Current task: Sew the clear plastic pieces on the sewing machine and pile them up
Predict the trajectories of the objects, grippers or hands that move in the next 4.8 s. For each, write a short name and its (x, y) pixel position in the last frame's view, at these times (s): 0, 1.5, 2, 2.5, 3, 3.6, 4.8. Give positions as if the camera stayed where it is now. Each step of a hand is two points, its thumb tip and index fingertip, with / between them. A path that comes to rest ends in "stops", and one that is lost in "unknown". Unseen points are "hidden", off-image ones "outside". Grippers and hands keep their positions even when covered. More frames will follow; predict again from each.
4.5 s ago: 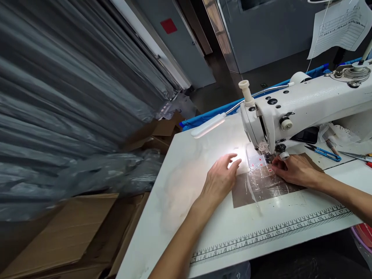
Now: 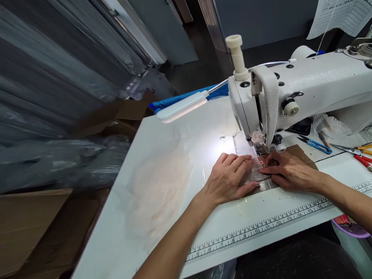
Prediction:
sheer translucent piece: (251, 163) (255, 159) (250, 156) (250, 156) (250, 157) (251, 160) (247, 153)
left hand: (260, 184)/(254, 163) (259, 170)/(256, 161) (256, 164)/(254, 154) (254, 163)/(257, 153) (254, 163)/(255, 154) (255, 178)/(258, 175) (255, 176)/(259, 163)
right hand: (270, 173)/(258, 173) (272, 173)/(257, 171) (267, 168)/(256, 166) (268, 168)/(256, 166) (268, 167)/(258, 166) (268, 166)/(258, 165) (267, 165)/(258, 161)

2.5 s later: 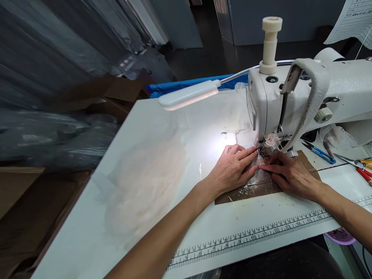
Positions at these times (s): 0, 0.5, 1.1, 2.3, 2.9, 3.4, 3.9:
sheer translucent piece: (253, 157) (254, 158) (254, 162) (250, 154) (249, 149) (247, 146) (247, 143)
left hand: (257, 165)/(261, 155) (258, 166)/(259, 155) (258, 181)/(261, 179) (257, 179)/(262, 165) (259, 177)/(260, 161) (259, 176)/(257, 161) (258, 163)/(256, 150)
right hand: (271, 171)/(258, 168) (271, 171)/(260, 168) (272, 170)/(260, 167) (270, 169)/(260, 163) (273, 161)/(266, 160) (275, 155)/(274, 157) (280, 157)/(275, 152)

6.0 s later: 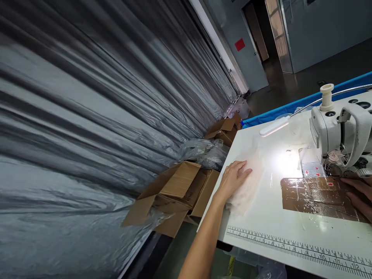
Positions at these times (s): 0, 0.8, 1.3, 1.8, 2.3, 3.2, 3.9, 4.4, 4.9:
sheer translucent piece: (244, 182) (288, 185) (297, 190) (345, 257) (312, 221) (319, 178) (314, 172) stops
left hand: (249, 169)/(248, 163) (283, 178)/(285, 186) (286, 177)/(286, 178) (339, 259)/(348, 260) (310, 197)/(310, 193) (327, 185)/(328, 178) (324, 183)/(327, 186) (323, 185)/(327, 187) (326, 187)/(327, 189)
right hand: (348, 192)/(338, 180) (348, 191)/(334, 183) (349, 190)/(335, 181) outside/(317, 216) (335, 227)/(326, 226) (334, 185)/(327, 182) (336, 182)/(324, 176) stops

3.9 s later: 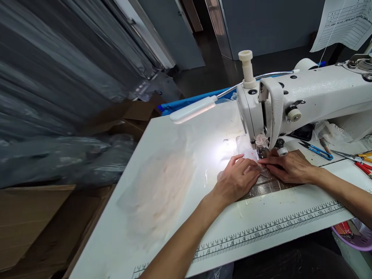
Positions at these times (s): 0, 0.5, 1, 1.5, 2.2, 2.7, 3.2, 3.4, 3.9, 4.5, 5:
left hand: (257, 170)/(260, 172) (257, 171)/(260, 173) (259, 173)/(260, 175) (258, 174)/(260, 174) (255, 168)/(257, 164) (258, 170)/(259, 161) stops
right hand: (267, 166)/(258, 162) (266, 167)/(257, 162) (265, 168)/(257, 162) (272, 170)/(260, 170) (270, 176)/(260, 176) (268, 175)/(262, 174) (269, 172)/(261, 170) stops

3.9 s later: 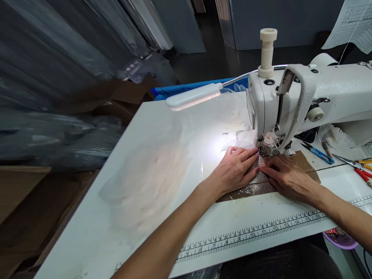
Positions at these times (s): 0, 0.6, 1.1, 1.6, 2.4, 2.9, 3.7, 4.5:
sheer translucent piece: (252, 152) (251, 152) (252, 154) (255, 159) (252, 154) (249, 149) (246, 145) (244, 140)
left hand: (258, 166)/(261, 156) (259, 166)/(260, 156) (259, 165)/(259, 157) (260, 175)/(262, 176) (258, 177)/(261, 173) (259, 174)/(260, 162) (261, 170)/(256, 160) (250, 151)/(253, 146)
right hand: (269, 173)/(259, 169) (270, 173)/(261, 170) (270, 171)/(260, 168) (270, 170)/(261, 168) (270, 169)/(259, 164) (269, 168)/(261, 162) (276, 148)/(278, 158) (282, 163)/(274, 157)

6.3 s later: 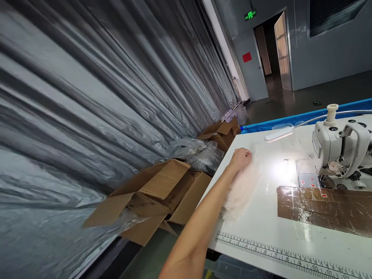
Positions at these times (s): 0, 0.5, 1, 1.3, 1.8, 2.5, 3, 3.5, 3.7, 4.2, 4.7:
sheer translucent piece: (243, 177) (284, 194) (291, 198) (304, 204) (304, 203) (312, 201) (316, 199) (301, 195) (299, 192) (312, 186) (313, 192)
left hand: (255, 153)/(251, 156) (281, 188)/(276, 195) (283, 182)/(283, 182) (311, 208)/(312, 210) (289, 189)/(289, 183) (316, 196)/(317, 196) (316, 194)/(317, 201) (314, 175)/(314, 173) (309, 168)/(309, 163) (311, 190)/(309, 197) (317, 200)/(317, 202)

